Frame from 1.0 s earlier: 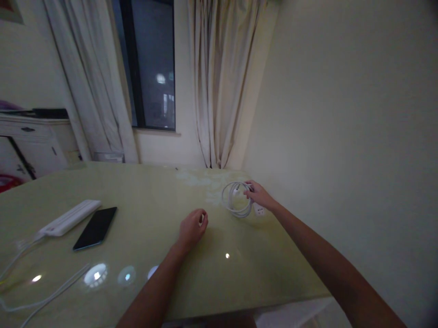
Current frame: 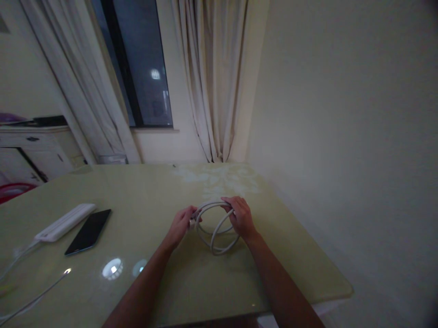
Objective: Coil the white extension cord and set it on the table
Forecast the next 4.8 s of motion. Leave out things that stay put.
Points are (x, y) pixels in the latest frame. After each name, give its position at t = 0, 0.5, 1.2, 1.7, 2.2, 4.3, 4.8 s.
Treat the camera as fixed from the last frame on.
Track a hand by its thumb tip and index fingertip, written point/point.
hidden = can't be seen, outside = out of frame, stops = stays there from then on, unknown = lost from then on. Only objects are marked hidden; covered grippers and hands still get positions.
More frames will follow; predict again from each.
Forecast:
white extension cord: (217, 225) (214, 225) (204, 209) (214, 197) (216, 187) (229, 199) (214, 210)
left hand: (195, 207)/(200, 217) (201, 214)/(201, 207) (168, 196)/(168, 197) (155, 199)/(153, 200) (157, 195)/(158, 193) (225, 195)/(229, 190) (164, 177)/(164, 183)
right hand: (222, 206)/(219, 199) (222, 205)/(221, 201) (228, 202)/(223, 199) (266, 190)/(262, 194) unknown

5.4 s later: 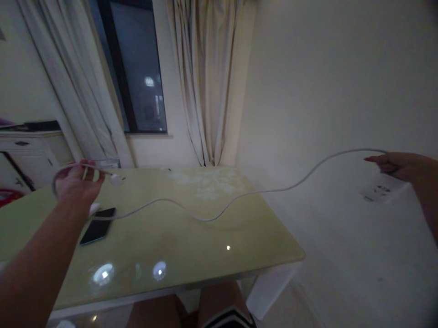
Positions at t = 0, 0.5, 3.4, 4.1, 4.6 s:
white extension cord: (219, 215) (212, 251) (193, 229) (193, 175) (193, 176)
left hand: (87, 162)/(79, 167) (127, 151)/(131, 150) (96, 136)/(100, 134) (163, 199)/(158, 197) (170, 202)/(166, 199)
right hand: (365, 143)/(376, 158) (309, 144)/(308, 143) unknown

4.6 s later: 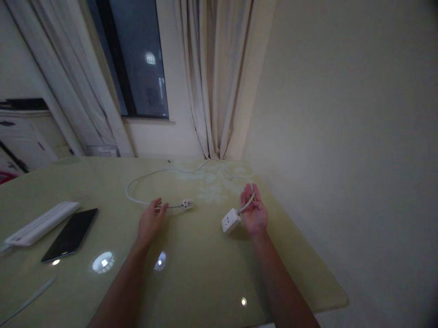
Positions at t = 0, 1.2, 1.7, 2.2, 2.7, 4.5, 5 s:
white extension cord: (195, 173) (193, 185) (193, 188) (191, 189) (189, 191) hidden (196, 178)
white power bank: (43, 223) (43, 223) (43, 223) (43, 223) (43, 223) (43, 223) (34, 226)
left hand: (166, 204)/(161, 199) (186, 210)/(188, 214) (201, 220)/(203, 219) (199, 221)/(202, 217) (198, 221)/(195, 219) unknown
right hand: (251, 201)/(255, 186) (211, 205)/(214, 221) (204, 210)/(206, 220) (206, 217)/(209, 203) (202, 226)/(198, 205) unknown

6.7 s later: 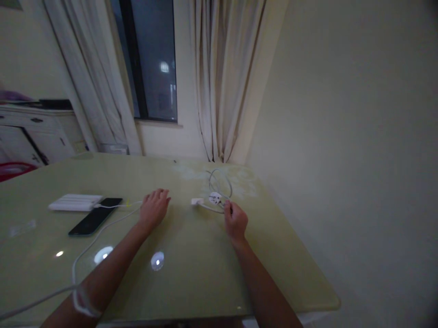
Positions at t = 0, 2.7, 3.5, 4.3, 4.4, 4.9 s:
white extension cord: (216, 191) (212, 197) (220, 194) (197, 197) (198, 198) (201, 198)

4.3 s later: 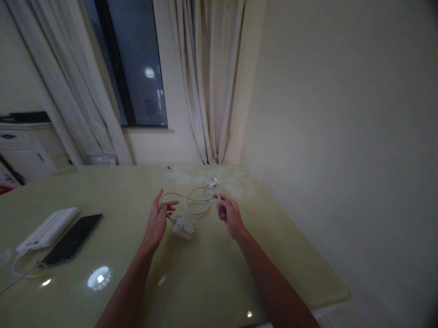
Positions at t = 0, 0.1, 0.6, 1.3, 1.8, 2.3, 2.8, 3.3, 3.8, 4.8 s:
white extension cord: (195, 202) (195, 203) (199, 203) (212, 202) (212, 204) (203, 216) (192, 219) (195, 220) (195, 220) (231, 254)
left hand: (170, 205)/(168, 193) (177, 216)/(180, 199) (174, 208)/(171, 216) (208, 217)/(208, 224) (203, 213)/(205, 206) (200, 228)/(204, 222) (182, 214)/(181, 211) (178, 205)/(182, 207) (179, 207)/(183, 205) (88, 210)/(82, 224)
right hand: (219, 197)/(214, 196) (212, 203)/(207, 200) (229, 194)/(226, 190) (204, 206)/(200, 208) (208, 203)/(203, 210) (204, 206)/(208, 221) (203, 223)/(195, 213) (212, 204)/(221, 209) (208, 208)/(210, 210) (299, 274)/(299, 276)

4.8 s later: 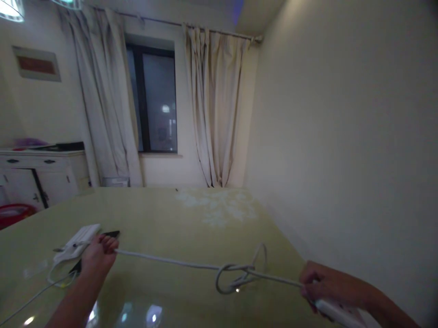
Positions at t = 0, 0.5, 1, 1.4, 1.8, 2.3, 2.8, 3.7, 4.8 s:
white extension cord: (233, 272) (227, 203) (213, 217) (212, 221) (213, 220) (214, 222) (214, 226) stops
left hand: (112, 227)/(106, 239) (144, 191)/(144, 199) (203, 224)/(203, 230) (212, 236)/(214, 232) (194, 227)/(196, 225) (203, 235)/(205, 227) (208, 244)/(213, 239) (210, 236)/(213, 236) (199, 236)/(197, 232)
right hand: (296, 294)/(298, 299) (267, 198)/(265, 205) unknown

